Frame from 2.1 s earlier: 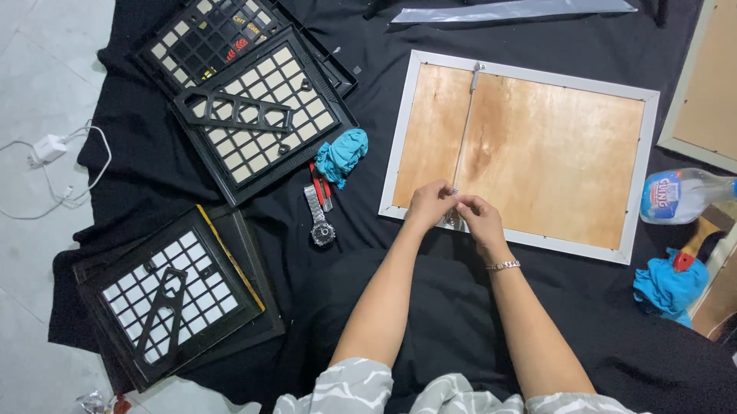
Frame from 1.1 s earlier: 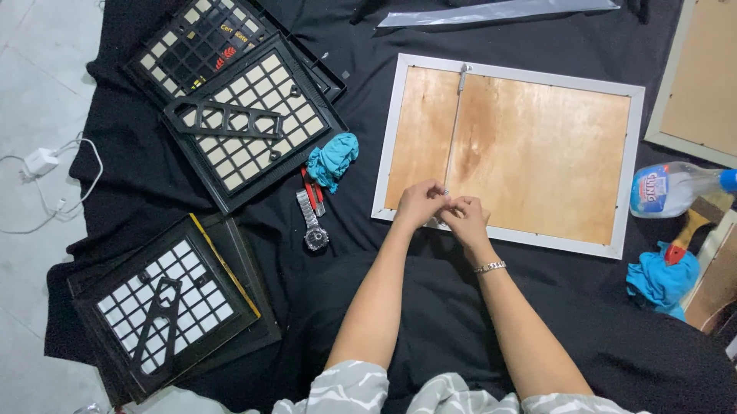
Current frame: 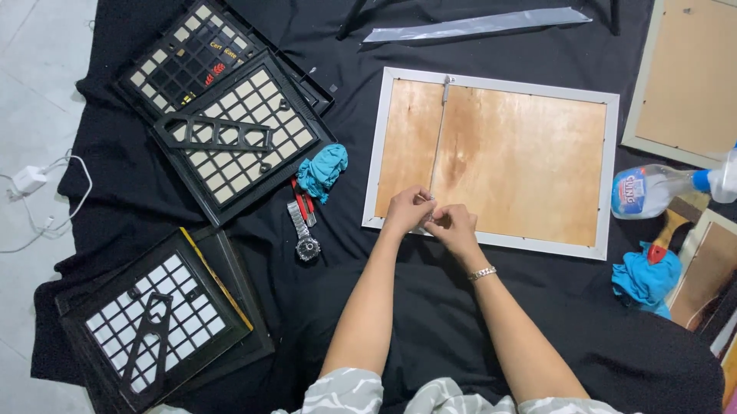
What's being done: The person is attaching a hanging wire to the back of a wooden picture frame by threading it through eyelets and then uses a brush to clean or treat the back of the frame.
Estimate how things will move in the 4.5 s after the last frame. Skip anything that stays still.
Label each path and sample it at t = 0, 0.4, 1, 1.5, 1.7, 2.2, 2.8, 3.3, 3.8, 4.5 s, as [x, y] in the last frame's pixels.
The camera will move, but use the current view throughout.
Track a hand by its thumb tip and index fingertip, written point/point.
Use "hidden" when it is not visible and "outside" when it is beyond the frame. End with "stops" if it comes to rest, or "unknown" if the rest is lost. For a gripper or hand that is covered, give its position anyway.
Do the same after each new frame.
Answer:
right hand: [423, 227]/[433, 219] [431, 220]/[434, 218] [430, 215]/[434, 211] [427, 217]/[435, 204] [432, 212]/[434, 209] [436, 212]/[435, 210] [433, 212]/[435, 209] [424, 222]/[429, 218] [429, 221]/[431, 218] [436, 216]/[438, 216]

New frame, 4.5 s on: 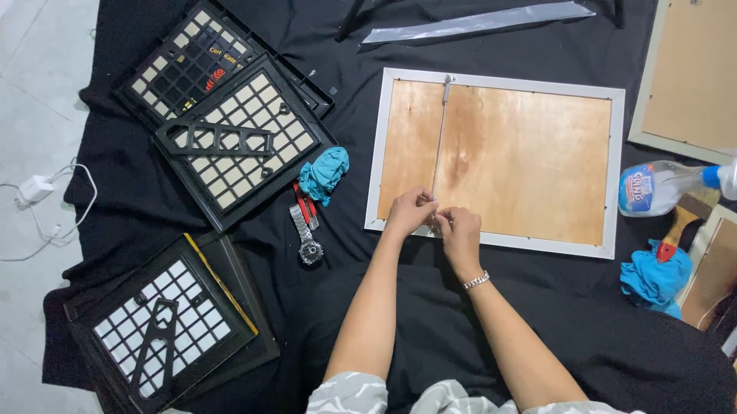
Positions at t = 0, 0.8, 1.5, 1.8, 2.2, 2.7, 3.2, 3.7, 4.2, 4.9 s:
left hand: [437, 208]/[433, 203] [435, 208]/[432, 204] [436, 206]/[434, 204] [434, 202]/[431, 202] [438, 216]/[431, 211] [437, 215]/[432, 209] [437, 214]/[432, 208] [433, 219]/[432, 207] [425, 217]/[428, 214] [425, 218]/[420, 217]

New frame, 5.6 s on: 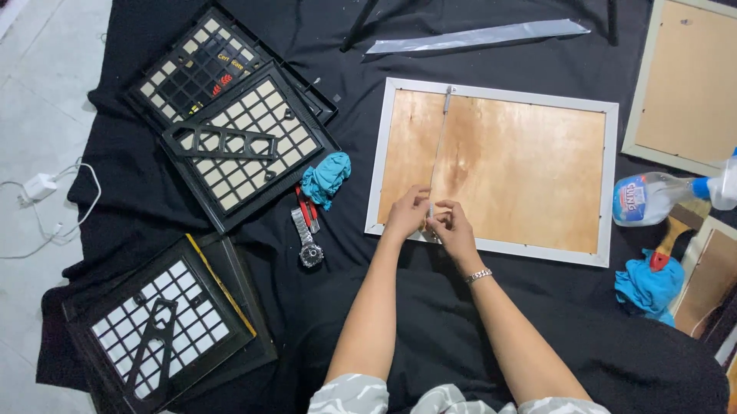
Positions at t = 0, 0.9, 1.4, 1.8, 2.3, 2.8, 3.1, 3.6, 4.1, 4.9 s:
silver hanging wire: [435, 162] [437, 163] [429, 162] [437, 173] [433, 196] stops
paintbrush with red-tipped wooden handle: [675, 232] [675, 232] [675, 232] [675, 232] [663, 220] [653, 205] [660, 203] [695, 213] [544, 226] [409, 216]
left hand: [429, 205]/[430, 192] [425, 200]/[432, 190] [416, 190]/[417, 175] [425, 205]/[409, 178] [431, 220]/[413, 183] [446, 239]/[445, 203] [444, 257]/[448, 217] [447, 243]/[451, 218] [438, 238]/[427, 209] [377, 190]/[368, 188]
right hand: [428, 221]/[438, 205] [426, 221]/[425, 205] [424, 228]/[421, 214] [443, 251]/[437, 232] [650, 234]/[669, 234] [613, 221]/[645, 231] [637, 220]/[666, 231] outside/[719, 221] [539, 208]/[545, 217] [404, 200]/[409, 199]

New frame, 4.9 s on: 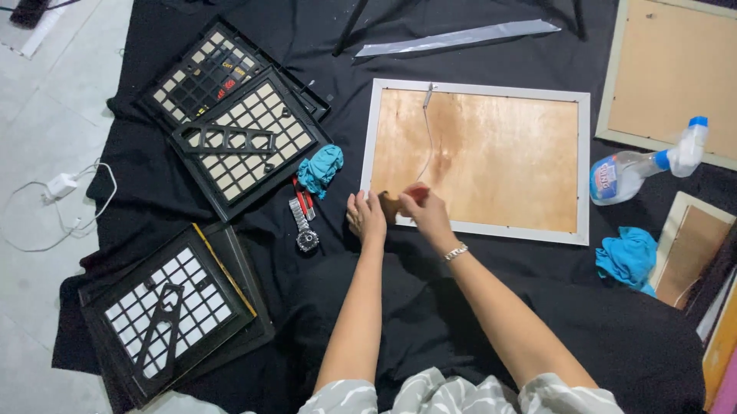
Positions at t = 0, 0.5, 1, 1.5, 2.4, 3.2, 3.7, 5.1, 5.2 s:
paintbrush with red-tipped wooden handle: [398, 202] [610, 226] [574, 246] [580, 254] [596, 114] [434, 92] [389, 82] [603, 229] [585, 240]
left hand: [372, 191]/[364, 191] [399, 213]/[365, 191] [391, 213]/[359, 194] [390, 212]/[356, 196] [411, 208]/[383, 186] [416, 214]/[386, 184] [413, 214]/[387, 184] [395, 191]/[384, 189] [400, 194]/[385, 189]
right hand: [397, 197]/[402, 197] [625, 202]/[630, 218] [587, 209]/[591, 220] [579, 220]/[589, 232] [596, 99]/[599, 111] [438, 86]/[440, 90] [396, 88]/[397, 90] [622, 208]/[624, 219] [593, 216]/[597, 224]

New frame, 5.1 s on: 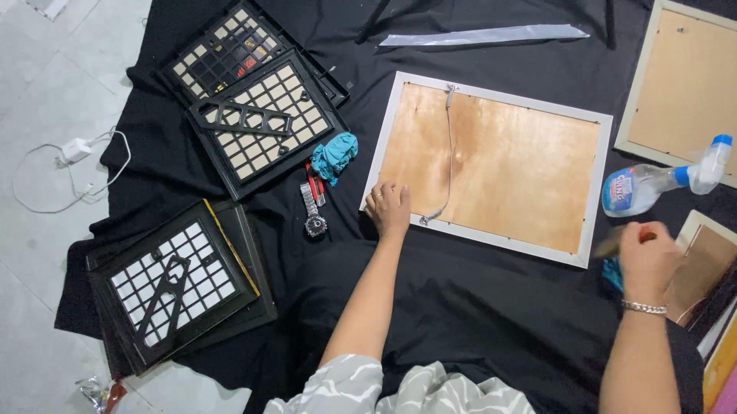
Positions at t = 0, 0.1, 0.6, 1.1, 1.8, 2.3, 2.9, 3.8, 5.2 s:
paintbrush with red-tipped wooden handle: [615, 243] [595, 253] [586, 220] [607, 132] [441, 94] [408, 108] [425, 208] [616, 221] [600, 203]
left hand: [406, 189]/[395, 186] [410, 192]/[396, 186] [419, 205]/[398, 177] [422, 210]/[404, 184] [423, 211]/[407, 181] [424, 211]/[408, 184] [385, 195]/[379, 190] [435, 219]/[417, 194] [451, 228]/[437, 192]
right hand: [635, 224]/[636, 235] [605, 229]/[608, 238] [608, 205]/[607, 215] [623, 114]/[620, 125] [441, 84]/[447, 85] [412, 105]/[415, 109] [432, 202]/[435, 203] [616, 227]/[622, 221] [603, 202]/[602, 203]

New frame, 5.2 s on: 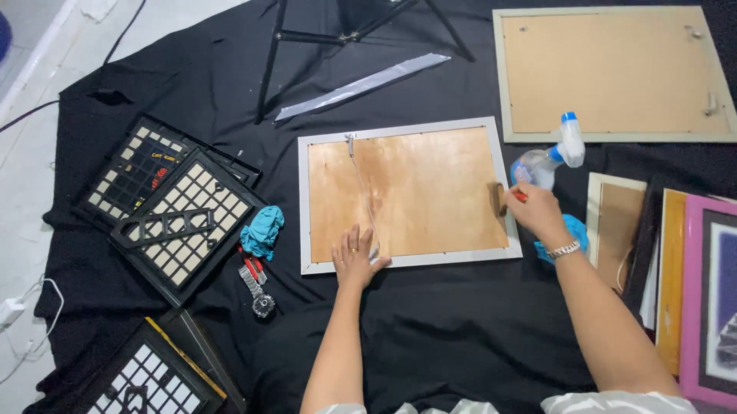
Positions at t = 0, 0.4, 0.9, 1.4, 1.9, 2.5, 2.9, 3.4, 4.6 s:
paintbrush with red-tipped wooden handle: [506, 198] [518, 225] [379, 255] [495, 238] [433, 235] [327, 201] [320, 140] [489, 131] [518, 252]
left hand: [391, 259]/[371, 230] [390, 259]/[371, 231] [358, 251]/[347, 236] [348, 254]/[333, 239] [369, 252]/[345, 238] [361, 247]/[343, 236] stops
right hand: [507, 196]/[509, 197] [530, 215]/[530, 220] [385, 251]/[390, 257] [506, 226]/[509, 229] [432, 231]/[439, 235] [328, 190]/[329, 190] [325, 141]/[326, 138] [493, 118]/[495, 123] [523, 244]/[528, 250]

